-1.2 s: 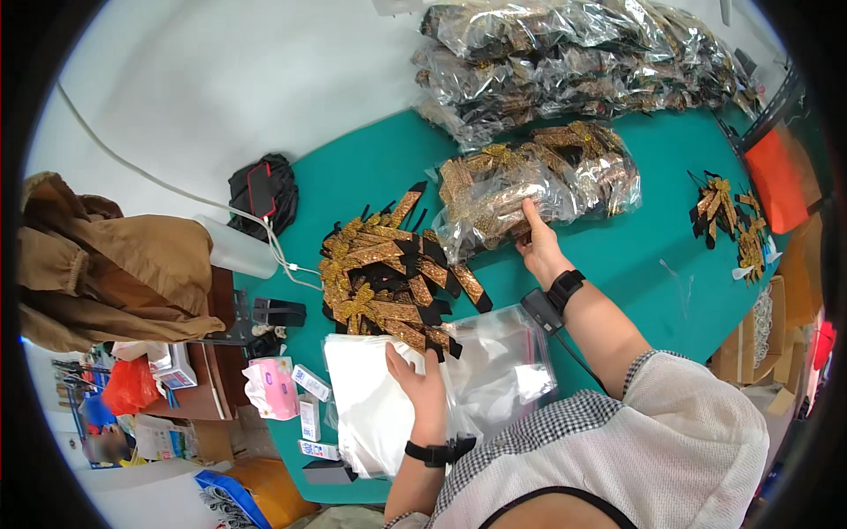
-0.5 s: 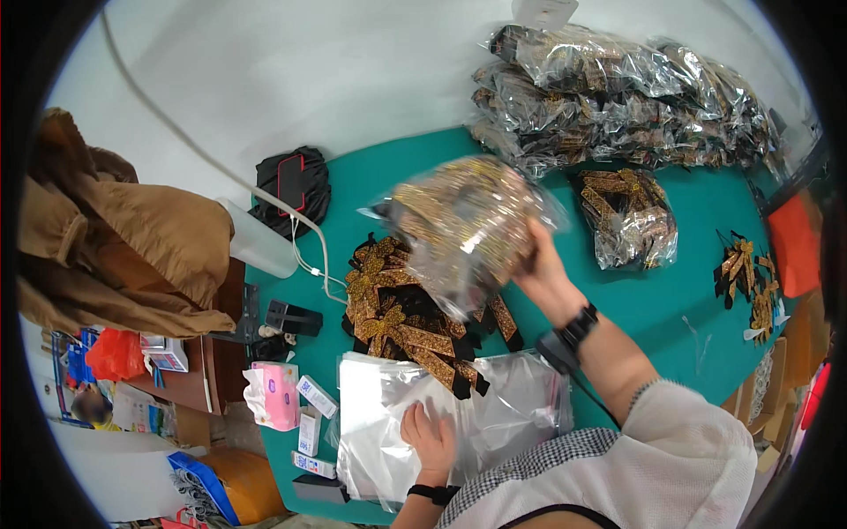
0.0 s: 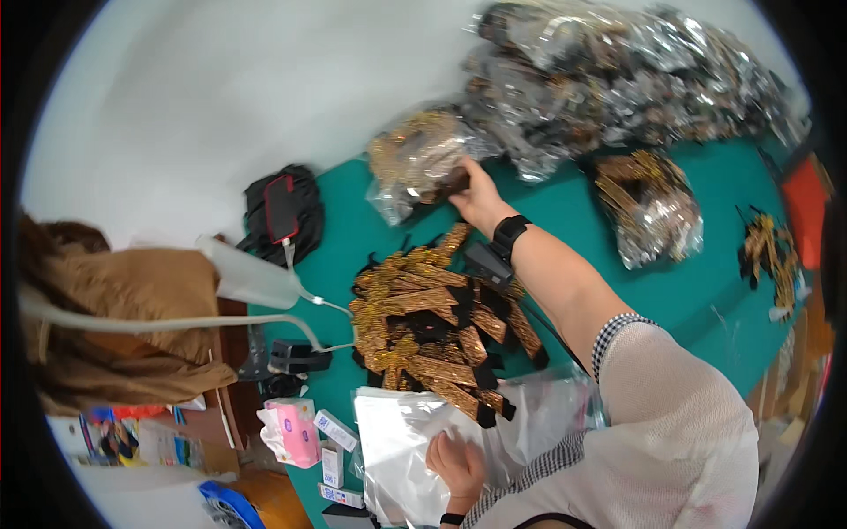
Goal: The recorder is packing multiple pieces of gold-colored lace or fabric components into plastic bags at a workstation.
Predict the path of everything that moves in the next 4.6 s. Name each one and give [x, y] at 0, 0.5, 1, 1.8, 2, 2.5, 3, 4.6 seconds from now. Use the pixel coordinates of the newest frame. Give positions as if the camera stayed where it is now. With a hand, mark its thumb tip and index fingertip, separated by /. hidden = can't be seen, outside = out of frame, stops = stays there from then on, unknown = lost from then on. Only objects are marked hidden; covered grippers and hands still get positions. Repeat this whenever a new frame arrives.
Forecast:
clear bag filled with gold lace pieces: [648, 206] [648, 206] [650, 176] [412, 121] [421, 132] hidden hidden [417, 132]
bunch of gold and black lace pieces: [423, 315] [423, 315] [423, 315] [423, 315] [423, 315] [423, 315] [423, 315] [417, 280]
left hand: [472, 448]/[444, 435] [458, 447]/[427, 430] [461, 441]/[432, 425] [476, 448]/[450, 432] [478, 452]/[451, 434] [478, 448]/[462, 432] [517, 457]/[506, 443] [464, 354]/[439, 334]
right hand: [464, 156]/[459, 167] [673, 240]/[658, 254] [657, 179]/[643, 181] [465, 119]/[453, 122] [460, 107]/[452, 114] [528, 316]/[530, 307] [555, 345]/[554, 328] [462, 282]/[469, 233]

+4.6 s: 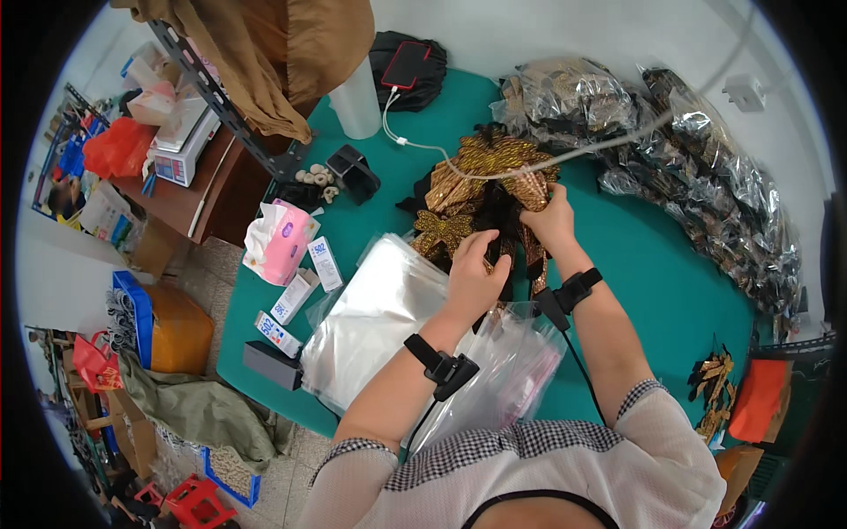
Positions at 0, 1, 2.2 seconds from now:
bunch of gold and black lace pieces: [500, 185] [636, 261] [600, 402]
left hand: [505, 260]/[495, 233] [637, 308]/[628, 292] [589, 427]/[596, 404]
right hand: [525, 214]/[552, 186] [640, 308]/[678, 296] [593, 448]/[621, 408]

